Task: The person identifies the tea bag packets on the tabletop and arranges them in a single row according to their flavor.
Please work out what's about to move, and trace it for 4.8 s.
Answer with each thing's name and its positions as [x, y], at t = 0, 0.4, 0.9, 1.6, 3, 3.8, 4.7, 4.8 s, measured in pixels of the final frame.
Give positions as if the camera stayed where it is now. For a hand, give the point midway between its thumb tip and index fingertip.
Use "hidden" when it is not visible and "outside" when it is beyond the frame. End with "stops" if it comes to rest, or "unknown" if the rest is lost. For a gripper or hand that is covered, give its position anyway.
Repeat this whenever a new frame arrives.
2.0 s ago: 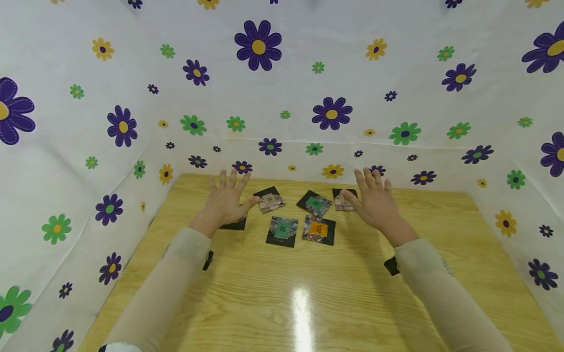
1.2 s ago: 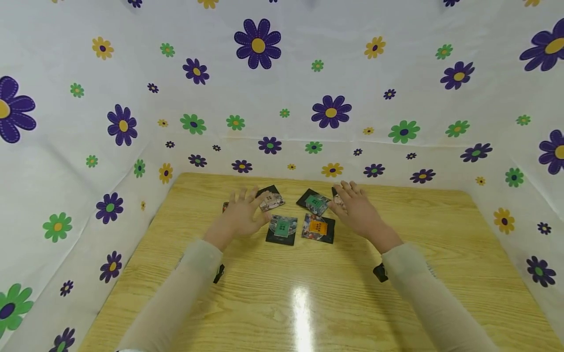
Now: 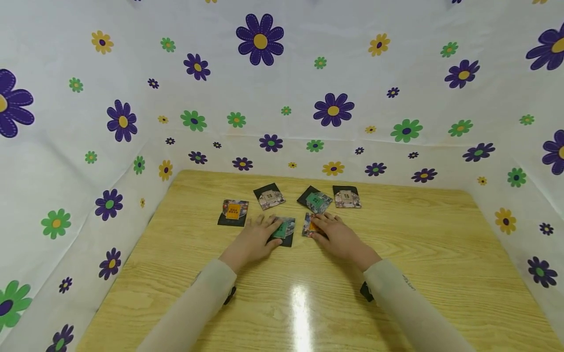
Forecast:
green-label tea packet: [280, 232] [274, 241] [266, 252] stops
orange-label tea packet: hidden [318, 226] [317, 226] [307, 225] [303, 224] stops
green-label tea packet: [315, 200] [315, 200] [315, 200] [315, 200] [324, 209] [331, 213] [334, 231] [333, 234]
left hand: [285, 227] [278, 237] [271, 247] unknown

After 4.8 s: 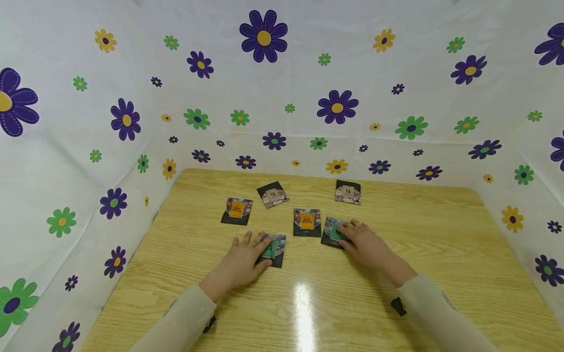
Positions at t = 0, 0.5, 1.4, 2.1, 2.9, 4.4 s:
green-label tea packet: [337, 233] [329, 247] [306, 257] stops
right hand: [338, 233] [330, 246] [309, 257] [307, 257] [310, 227] [314, 216]

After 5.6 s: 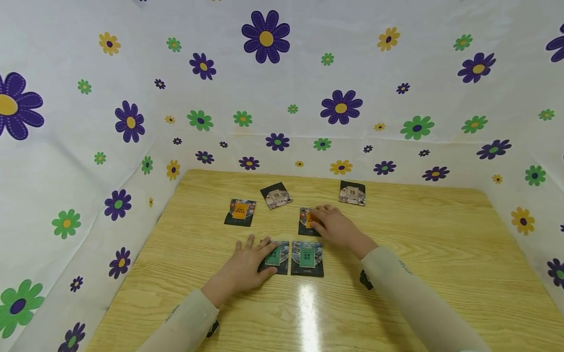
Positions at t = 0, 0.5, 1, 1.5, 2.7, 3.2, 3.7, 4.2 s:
orange-label tea packet: [312, 222] [314, 222] [323, 223] hidden [347, 249] [348, 253] stops

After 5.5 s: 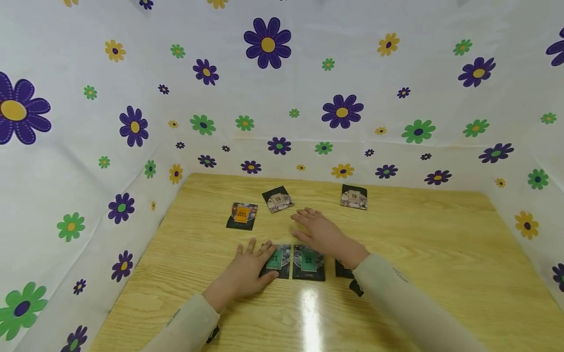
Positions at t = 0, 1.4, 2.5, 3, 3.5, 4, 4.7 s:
orange-label tea packet: [242, 216] [242, 215] [261, 220] [280, 224] [302, 223] [307, 223] [340, 221]
right hand: [293, 223] [245, 211] [264, 218] [282, 222] [303, 221] [303, 221] [334, 218]

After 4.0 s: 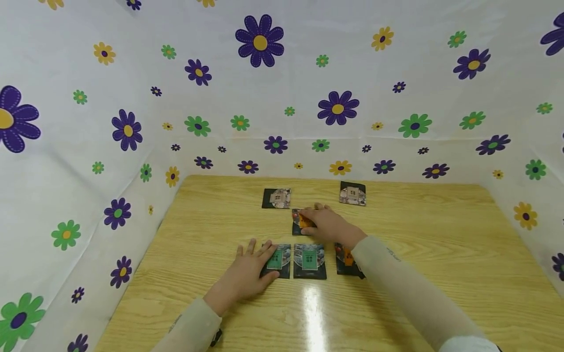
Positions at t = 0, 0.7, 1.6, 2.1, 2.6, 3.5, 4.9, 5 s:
orange-label tea packet: [306, 222] [339, 218] [372, 226] [381, 235] [385, 244] [387, 258] stops
right hand: [302, 220] [333, 216] [364, 224] [374, 232] [378, 241] [378, 254] [371, 239] [367, 228]

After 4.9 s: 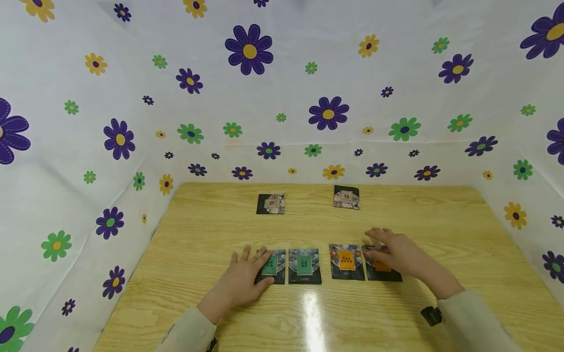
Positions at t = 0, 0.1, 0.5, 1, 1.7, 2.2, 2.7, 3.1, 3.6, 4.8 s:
beige-label tea packet: [346, 198] [346, 198] [346, 198] [346, 198] [348, 204] [349, 203] [351, 204] [353, 205] [359, 210] [390, 229]
right hand: [364, 241] [360, 231] [348, 202] [338, 202] [348, 209] [349, 207] [350, 199] [347, 200] [355, 211] [383, 226]

